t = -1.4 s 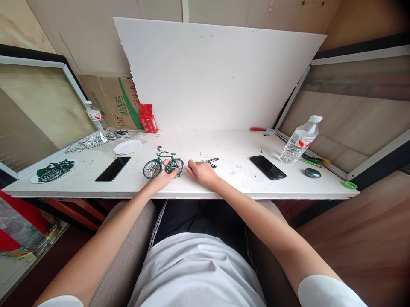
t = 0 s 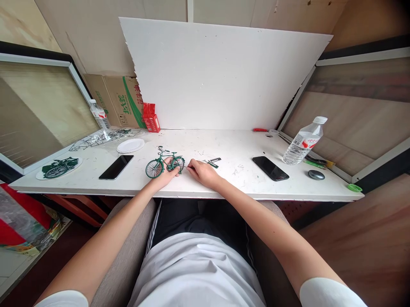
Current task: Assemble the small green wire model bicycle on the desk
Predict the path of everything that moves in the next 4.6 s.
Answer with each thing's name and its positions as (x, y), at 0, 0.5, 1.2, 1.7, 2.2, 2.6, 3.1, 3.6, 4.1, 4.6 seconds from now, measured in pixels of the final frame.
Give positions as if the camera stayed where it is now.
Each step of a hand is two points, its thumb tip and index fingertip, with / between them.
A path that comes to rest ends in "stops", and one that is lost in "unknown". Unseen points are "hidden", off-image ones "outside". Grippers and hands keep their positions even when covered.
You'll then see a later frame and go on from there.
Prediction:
small green wire model bicycle: (165, 165) (165, 165) (166, 165) (165, 166) (166, 166) (166, 165) (160, 160) (173, 166) (189, 174) (189, 167)
left hand: (180, 166)/(177, 163) (181, 166)/(177, 165) (182, 166)/(178, 164) (181, 167)/(178, 165) (182, 167)/(178, 166) (182, 166)/(179, 164) (175, 160)/(169, 158) unknown
right hand: (188, 169)/(190, 168) (188, 169)/(191, 168) (188, 170)/(190, 167) (188, 170)/(190, 173) (188, 169)/(192, 175) (188, 164)/(190, 175) (193, 166)/(195, 168) (194, 153)/(190, 158) (190, 164)/(188, 165) (191, 158)/(190, 155)

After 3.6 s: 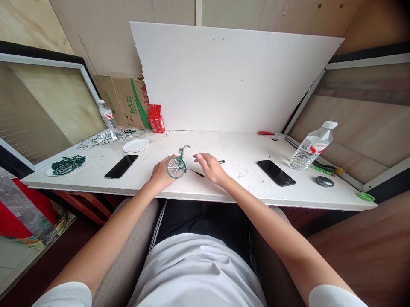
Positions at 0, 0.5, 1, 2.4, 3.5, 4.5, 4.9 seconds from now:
small green wire model bicycle: (177, 167) (193, 175) (193, 169) (187, 171) (189, 171) stops
small green and silver clippers: (221, 162) (221, 162) (221, 162) (221, 162) (216, 165) (194, 161) (194, 162)
right hand: (199, 155)/(195, 159) (194, 166)/(193, 167) (196, 160)/(194, 157) (207, 150)/(202, 154) (217, 162)/(214, 161) (192, 165)/(190, 159) (193, 167)/(192, 162)

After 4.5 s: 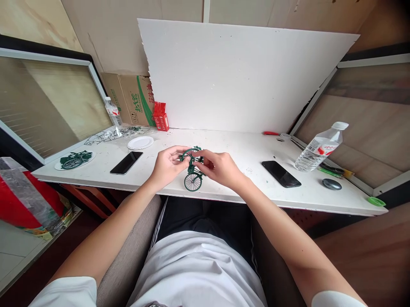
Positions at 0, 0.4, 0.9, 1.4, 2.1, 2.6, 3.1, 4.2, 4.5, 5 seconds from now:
small green wire model bicycle: (193, 168) (195, 169) (194, 170) (195, 169) (177, 156) (171, 153) (172, 155) (179, 158) (185, 163) (188, 167)
small green and silver clippers: (201, 159) (201, 159) (200, 160) (201, 159) (216, 162) (221, 164) (221, 164) (221, 164) hidden hidden
left hand: (194, 158)/(192, 150) (195, 161)/(194, 152) (196, 161)/(194, 152) (196, 160)/(194, 152) (177, 146)/(173, 138) (171, 144)/(169, 137) (172, 145)/(170, 138) (178, 149)/(175, 140) (185, 154)/(183, 145) (193, 161)/(195, 150)
right hand: (197, 163)/(194, 157) (197, 165)/(196, 160) (197, 165)/(196, 161) (199, 161)/(198, 158) (211, 162)/(208, 158) (189, 180)/(188, 162) (184, 183)/(185, 176) (191, 165)/(191, 167) (199, 155)/(200, 156) (199, 156)/(199, 160)

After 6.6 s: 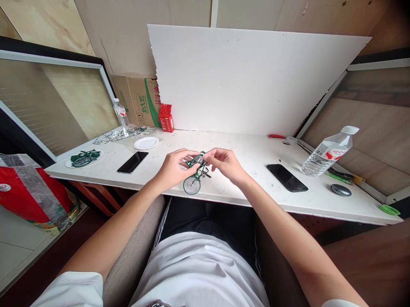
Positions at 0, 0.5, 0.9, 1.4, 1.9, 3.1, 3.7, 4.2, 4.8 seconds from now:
small green wire model bicycle: (195, 171) (198, 174) (198, 174) (198, 173) (195, 173) (173, 154) (176, 157) stops
left hand: (198, 165)/(202, 154) (201, 169)/(202, 155) (201, 169)/(202, 155) (201, 167)/(201, 155) (198, 166)/(200, 155) (171, 147)/(171, 137) (174, 150)/(175, 139) stops
right hand: (204, 156)/(204, 160) (203, 156)/(205, 162) (201, 155)/(206, 162) (202, 154)/(204, 161) (202, 155)/(204, 162) (197, 168)/(197, 171) (191, 170)/(194, 175) (187, 186)/(194, 187) (188, 191)/(189, 193)

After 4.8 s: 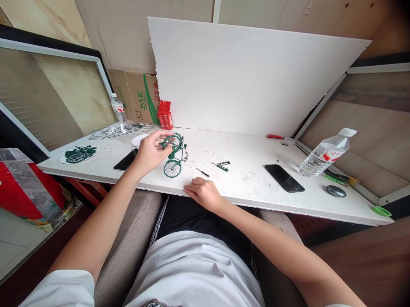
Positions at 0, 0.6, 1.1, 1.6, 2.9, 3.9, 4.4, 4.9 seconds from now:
small green wire model bicycle: (174, 155) (184, 162) (196, 179) (195, 190) stops
left hand: (173, 146)/(173, 136) (184, 152)/(184, 142) (199, 165)/(200, 155) (202, 173)/(205, 164) (202, 169)/(203, 167) (201, 172)/(205, 172) stops
right hand: (186, 190)/(187, 192) (191, 179)/(188, 180) (205, 162)/(202, 161) (207, 165)/(202, 168) (199, 169)/(195, 168) (200, 172)/(198, 172) stops

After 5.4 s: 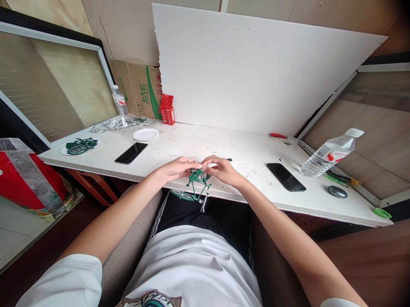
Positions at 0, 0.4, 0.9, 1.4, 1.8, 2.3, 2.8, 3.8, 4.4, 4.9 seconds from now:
small green wire model bicycle: (195, 186) (196, 185) (196, 186) (195, 185) (195, 184) (196, 185) (196, 183) (185, 169) stops
left hand: (204, 166)/(205, 168) (204, 167)/(205, 170) (205, 166)/(205, 169) (204, 166)/(204, 170) (204, 167)/(204, 170) (204, 167)/(203, 170) (204, 166)/(203, 170) (190, 155)/(191, 154) stops
right hand: (203, 168)/(201, 169) (204, 169)/(201, 169) (205, 169)/(201, 169) (205, 169)/(203, 169) (205, 168)/(203, 169) (205, 167)/(203, 169) (205, 166)/(204, 168) (209, 159)/(210, 168) (199, 220)/(202, 223) (197, 212)/(201, 214)

